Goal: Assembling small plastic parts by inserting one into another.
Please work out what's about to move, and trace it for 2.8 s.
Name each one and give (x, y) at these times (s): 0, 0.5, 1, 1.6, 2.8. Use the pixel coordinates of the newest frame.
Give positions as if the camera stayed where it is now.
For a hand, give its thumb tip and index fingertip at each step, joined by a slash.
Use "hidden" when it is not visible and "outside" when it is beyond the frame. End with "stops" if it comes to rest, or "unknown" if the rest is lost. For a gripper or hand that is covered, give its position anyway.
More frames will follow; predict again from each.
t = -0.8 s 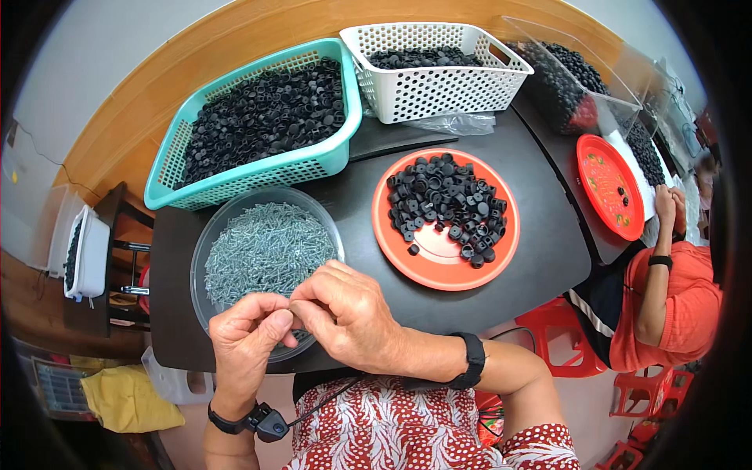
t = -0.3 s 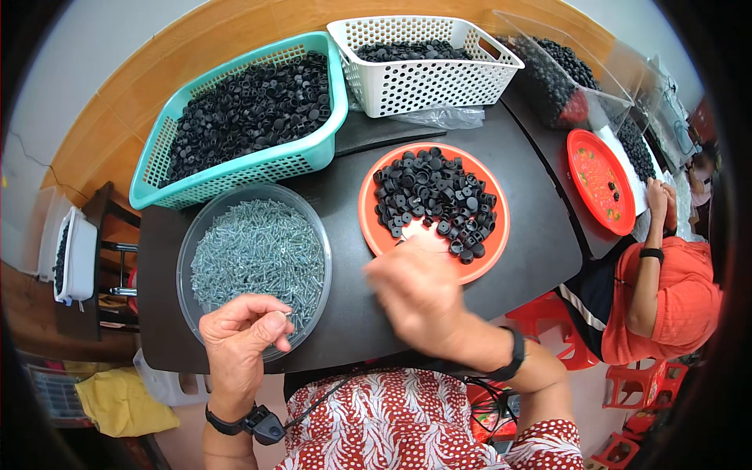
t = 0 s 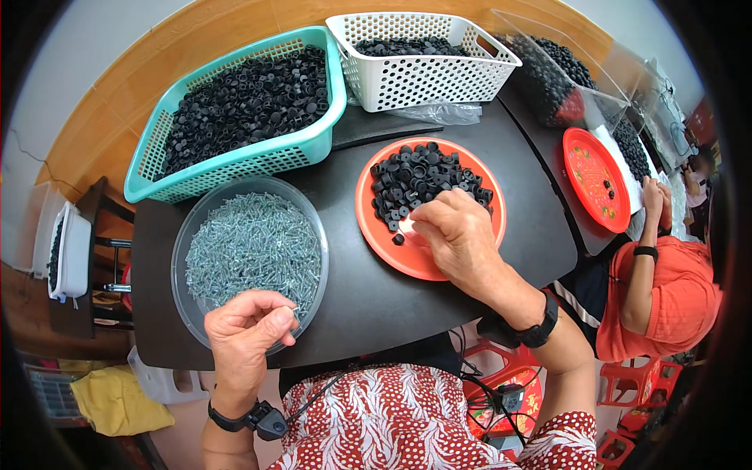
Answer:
small black plastic cap: (392, 226) (390, 232) (388, 239) (308, 297) (321, 317)
small metal screws: (295, 310) (300, 310) (297, 305) (306, 296) (319, 315)
left hand: (287, 311)/(287, 305) (294, 308)/(295, 306) (291, 304)/(293, 299) (301, 297)/(301, 289) (313, 320)/(308, 320)
right hand: (420, 224)/(421, 219) (398, 232)/(401, 227) (400, 241)/(395, 233) (322, 310)/(315, 288) (331, 328)/(328, 304)

